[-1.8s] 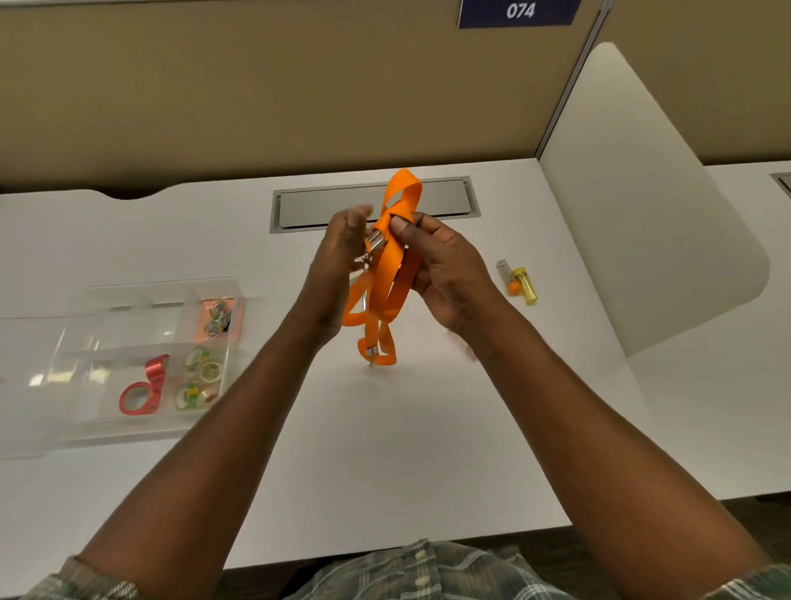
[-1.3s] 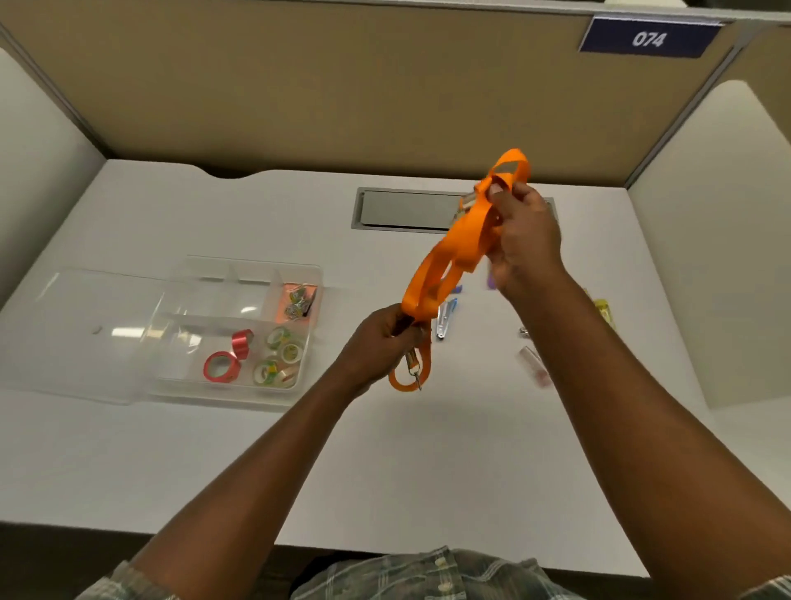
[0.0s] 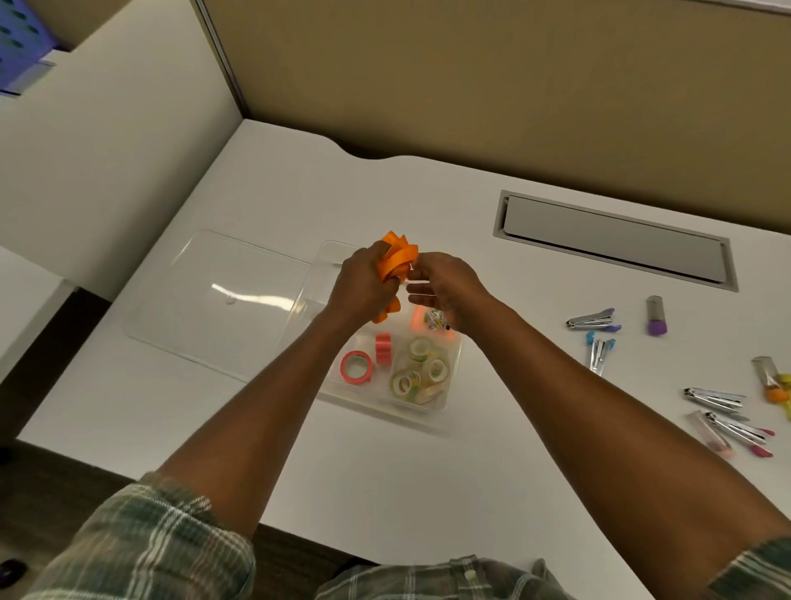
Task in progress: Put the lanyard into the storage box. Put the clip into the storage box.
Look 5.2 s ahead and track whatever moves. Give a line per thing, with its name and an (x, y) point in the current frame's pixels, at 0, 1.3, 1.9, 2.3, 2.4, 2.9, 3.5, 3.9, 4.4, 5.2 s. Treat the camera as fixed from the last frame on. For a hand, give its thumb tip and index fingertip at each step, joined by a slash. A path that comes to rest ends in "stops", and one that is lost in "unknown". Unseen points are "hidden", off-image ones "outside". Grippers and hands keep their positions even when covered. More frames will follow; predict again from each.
orange lanyard: (395, 262) (387, 292) stops
metal clip with indigo tips: (592, 322) (592, 322) (592, 322) (592, 322) (592, 322) (580, 345) (570, 336) (481, 296) (341, 305) (318, 331)
metal clip with light blue tips: (598, 353) (598, 353) (600, 353) (610, 383) (611, 385) (616, 400) (589, 364) (496, 313) (358, 314) (329, 336)
left hand: (397, 278)/(393, 251) (472, 326)/(462, 299) (578, 392)/(570, 361) (600, 377)/(594, 344) (604, 374)/(596, 339) (577, 363)/(565, 353) (565, 355)/(557, 361) (475, 321)/(477, 315) (338, 326)/(329, 324) (312, 341)/(303, 341)
right hand: (411, 265)/(406, 266) (500, 324)/(489, 313) (591, 407)/(590, 376) (614, 424)/(609, 401) (616, 435)/(610, 407) (623, 425)/(643, 412) (584, 368)/(586, 365) (492, 314)/(486, 305) (355, 311)/(359, 304) (332, 320)/(339, 329)

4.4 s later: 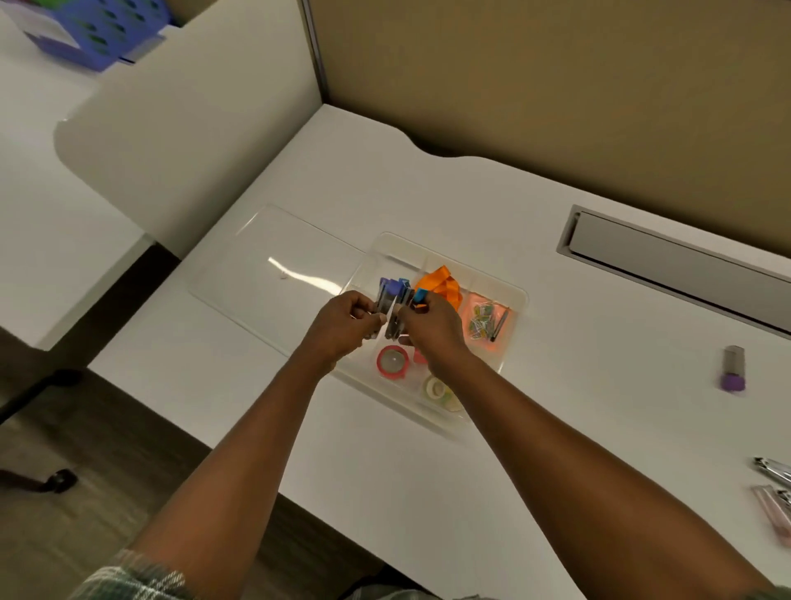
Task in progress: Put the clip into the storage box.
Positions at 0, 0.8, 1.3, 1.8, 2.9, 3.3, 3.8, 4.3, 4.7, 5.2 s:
metal clip with indigo tips: (388, 298) (361, 319) (369, 334) (369, 334) (369, 334) (369, 334) (369, 334) (369, 334) hidden hidden
metal clip with light blue tips: (403, 309) (370, 327) (350, 327) (350, 327) (350, 327) (350, 327) (350, 327) (350, 327) hidden hidden
metal clip with white tips: (775, 470) (775, 470) (775, 470) (775, 470) outside outside (787, 419) (584, 331) (390, 301) (350, 318)
metal clip with pink tips: outside outside outside outside outside outside outside (593, 350) (422, 324) (370, 334)
left hand: (382, 318)/(373, 314) (353, 328)/(345, 326) (486, 321)/(474, 312) (685, 418)/(667, 405) (788, 479)/(786, 468) (788, 460)/(778, 451) (775, 426)/(769, 436) (561, 343)/(558, 348) (378, 316)/(375, 319) (344, 325)/(335, 324)
right hand: (401, 306)/(406, 300) (377, 311)/(382, 322) (499, 322)/(498, 328) (709, 431)/(706, 439) outside outside outside (615, 333)/(613, 325) (428, 301)/(435, 304) (372, 306)/(388, 312)

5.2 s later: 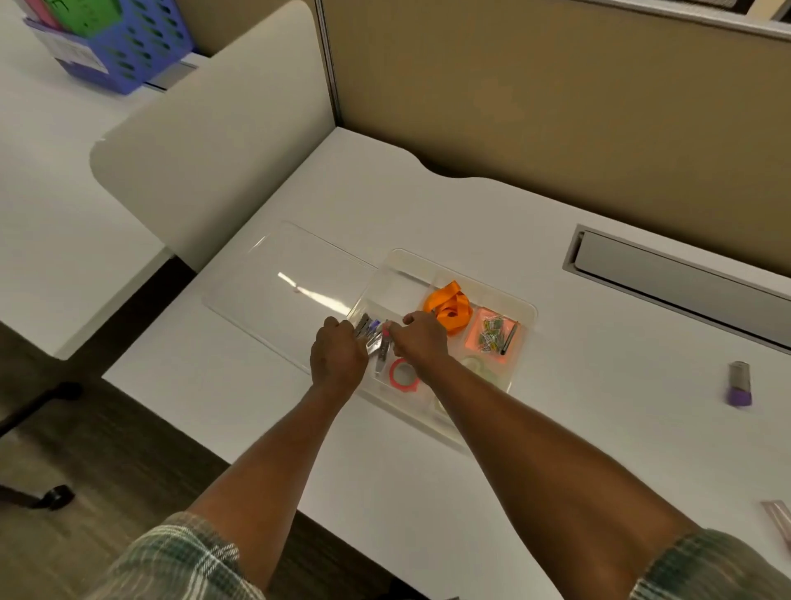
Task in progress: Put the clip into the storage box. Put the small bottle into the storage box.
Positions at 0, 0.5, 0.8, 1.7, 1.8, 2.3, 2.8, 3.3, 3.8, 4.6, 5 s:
metal clip with white tips: (366, 330) (376, 338) (383, 344) hidden hidden hidden hidden hidden hidden hidden hidden
small bottle with purple cap: (739, 384) (739, 384) (739, 384) (739, 384) (739, 384) (750, 388) (686, 385) (513, 317) (407, 281) (409, 291) (409, 293)
small bottle with pink cap: (780, 522) (780, 522) (780, 522) (778, 525) (777, 523) outside (727, 414) (549, 322) (418, 288) (415, 301) hidden
left hand: (359, 337)/(349, 336) (437, 320)/(425, 314) (543, 334)/(529, 327) (765, 462)/(757, 418) (757, 455)/(758, 407) (766, 429)/(762, 406) (713, 389)/(694, 376) (523, 314)/(518, 306) (408, 286)/(412, 265) (411, 292)/(407, 268) (457, 273)/(460, 264)
right hand: (387, 319)/(401, 325) (448, 317)/(451, 321) (561, 344)/(559, 344) outside outside outside (742, 419)/(747, 421) (549, 320)/(565, 314) (425, 284)/(426, 273) (407, 256)/(408, 269) (490, 264)/(482, 275)

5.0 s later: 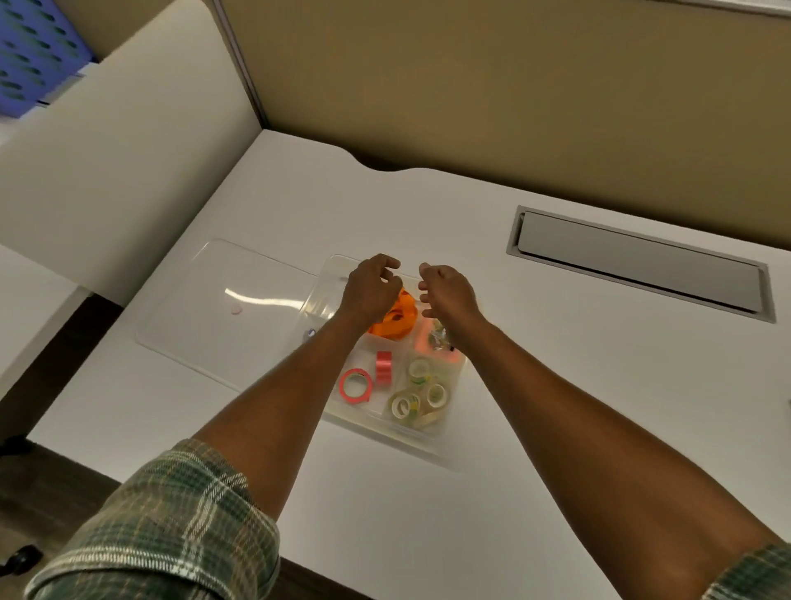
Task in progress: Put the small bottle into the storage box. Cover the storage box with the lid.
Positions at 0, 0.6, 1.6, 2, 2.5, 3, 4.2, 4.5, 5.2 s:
small bottle with orange cap: outside outside outside outside (713, 420) (550, 353) (396, 324) stops
small yellow bottle: outside outside outside outside (738, 429) (569, 365) (430, 329) stops
clear compartment storage box: (377, 350) (377, 350) (377, 350) (377, 350) (377, 350) (377, 350) (377, 350) (377, 350) (447, 371)
left hand: (392, 277)/(396, 266) (637, 361)/(636, 352) outside (789, 448)/outside (682, 422)/(680, 411) (540, 360)/(541, 332) (282, 293)/(284, 287) (284, 310)/(287, 310) (372, 328)/(375, 322)
right hand: (424, 264)/(419, 275) (700, 376)/(681, 376) outside outside (743, 446)/(775, 419) (573, 370)/(591, 349) (355, 323)/(366, 296) (360, 352)/(380, 312) (487, 390)/(515, 357)

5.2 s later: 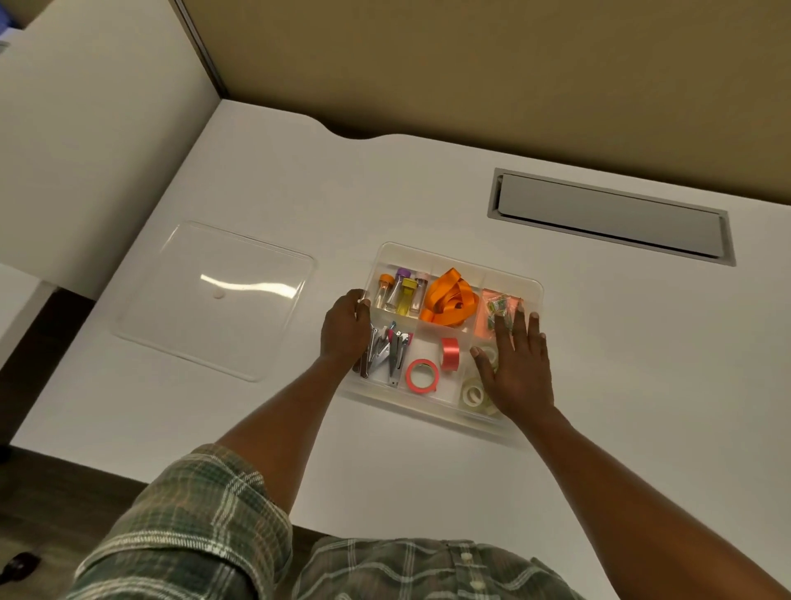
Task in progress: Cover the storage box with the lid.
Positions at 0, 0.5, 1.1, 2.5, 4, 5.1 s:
clear plastic lid: (216, 298) (217, 298) (228, 301) (532, 235) (459, 334) (457, 336)
clear compartment storage box: (440, 335) (461, 339) (463, 334) (459, 346) stops
left hand: (362, 301)/(364, 294) (313, 318)/(301, 309) (297, 324)/(293, 318) (441, 227)/(445, 201) (392, 281)/(387, 283) (399, 241)/(393, 265)
right hand: (480, 349)/(504, 317) (474, 349)/(498, 311) (430, 350)/(450, 310) (623, 273)/(611, 282) (558, 346)/(556, 346) (565, 281)/(549, 318)

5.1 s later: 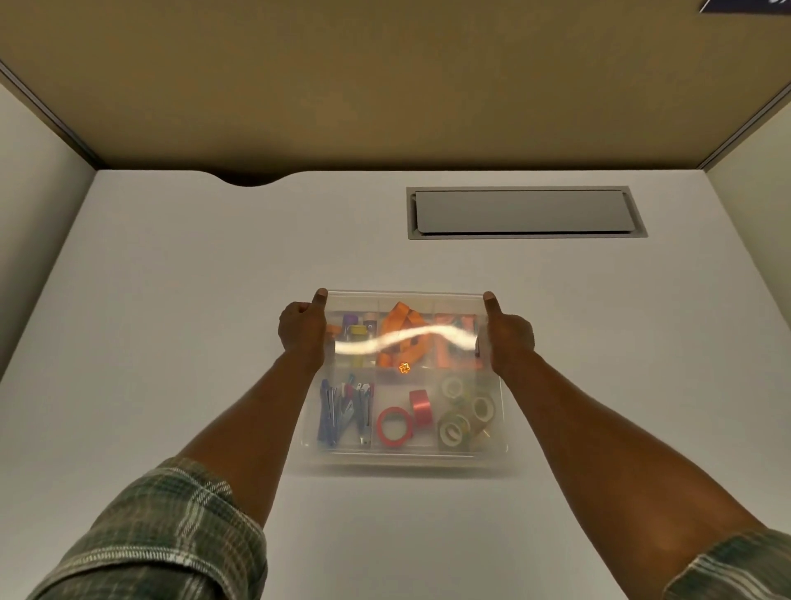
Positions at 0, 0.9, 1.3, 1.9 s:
clear plastic lid: (404, 370) (403, 374) (344, 363) (259, 363)
clear compartment storage box: (404, 384) (404, 382) (349, 370) (268, 371)
left hand: (317, 289)/(318, 314) (363, 428)/(313, 389) (362, 411)/(320, 366) (276, 411)/(237, 366)
right hand: (493, 292)/(488, 333) (449, 428)/(496, 383) (384, 422)/(428, 370) (308, 428)/(340, 370)

